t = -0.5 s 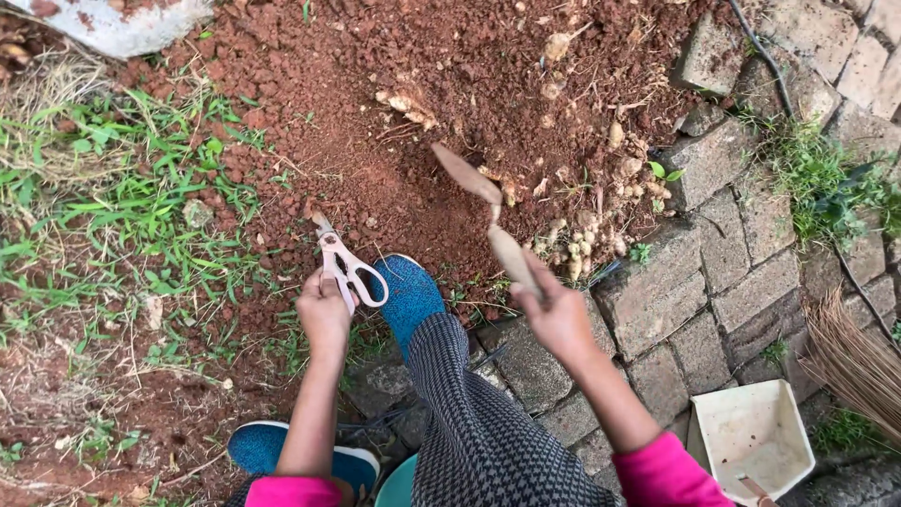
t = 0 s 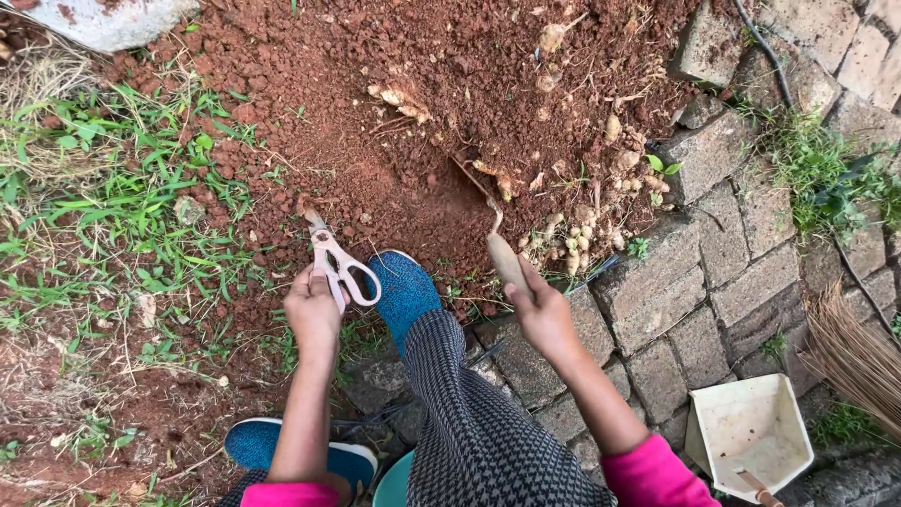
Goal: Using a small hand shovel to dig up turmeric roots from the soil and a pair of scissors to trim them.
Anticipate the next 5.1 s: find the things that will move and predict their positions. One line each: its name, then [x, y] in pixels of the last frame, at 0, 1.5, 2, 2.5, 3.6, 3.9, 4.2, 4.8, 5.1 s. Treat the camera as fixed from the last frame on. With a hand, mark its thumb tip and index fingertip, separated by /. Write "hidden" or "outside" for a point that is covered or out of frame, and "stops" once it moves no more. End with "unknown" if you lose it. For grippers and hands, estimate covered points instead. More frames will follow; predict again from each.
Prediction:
small hand trowel: [497, 217] [444, 247] [495, 251] [504, 176] [481, 148] [512, 133] [510, 174] [570, 154] [535, 201]
pale pink scissors: [331, 255] [283, 268] [299, 252] [300, 247] [298, 248] [330, 236] [362, 232] [364, 240] [363, 246]
left hand: [318, 268]/[329, 261] [278, 285]/[285, 275] [288, 277]/[283, 269] [293, 289]/[284, 277] [299, 283]/[290, 270] [312, 269]/[309, 255] [346, 250]/[342, 248] [353, 260]/[349, 260] [356, 262]/[354, 260]
right hand: [508, 292]/[520, 262] [484, 305]/[496, 264] [523, 330]/[530, 290] [513, 250]/[522, 222] [492, 215]/[500, 182] [545, 201]/[546, 176] [521, 232]/[533, 199] [576, 232]/[589, 199] [559, 257]/[560, 230]

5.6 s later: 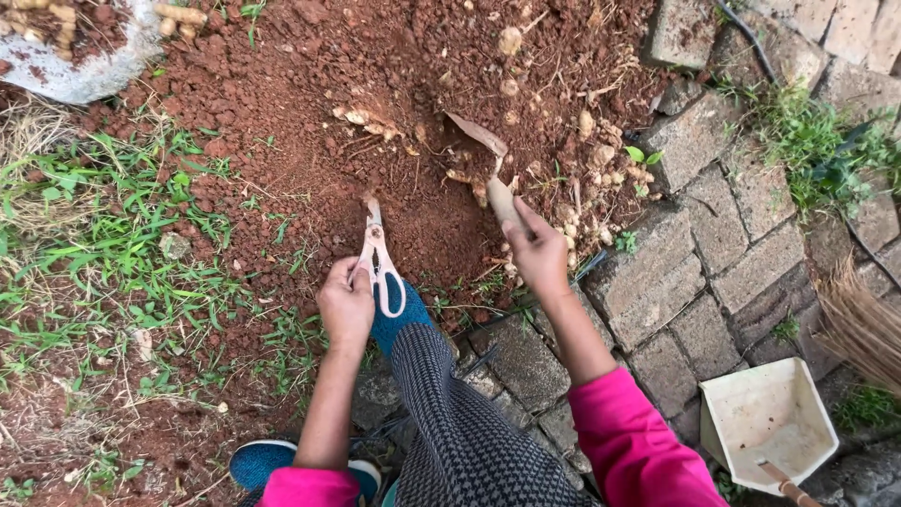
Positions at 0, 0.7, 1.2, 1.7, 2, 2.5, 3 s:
small hand trowel: [497, 166] [487, 148] [587, 114] [502, 143] [594, 36] [478, 147] [519, 198]
pale pink scissors: [376, 249] [372, 252] [374, 256] [400, 231] [387, 243] [392, 230] [411, 259]
left hand: [365, 267]/[364, 261] [361, 266]/[360, 264] [359, 277]/[358, 273] [388, 256]/[386, 255] [372, 259]/[371, 260] [377, 248]/[376, 246] [394, 273]/[395, 272]
right hand: [510, 226]/[517, 201] [502, 208]/[504, 181] [562, 210]/[581, 176] [524, 217]/[531, 185] [585, 134]/[599, 97] [492, 201]/[498, 171] [555, 247]/[552, 219]

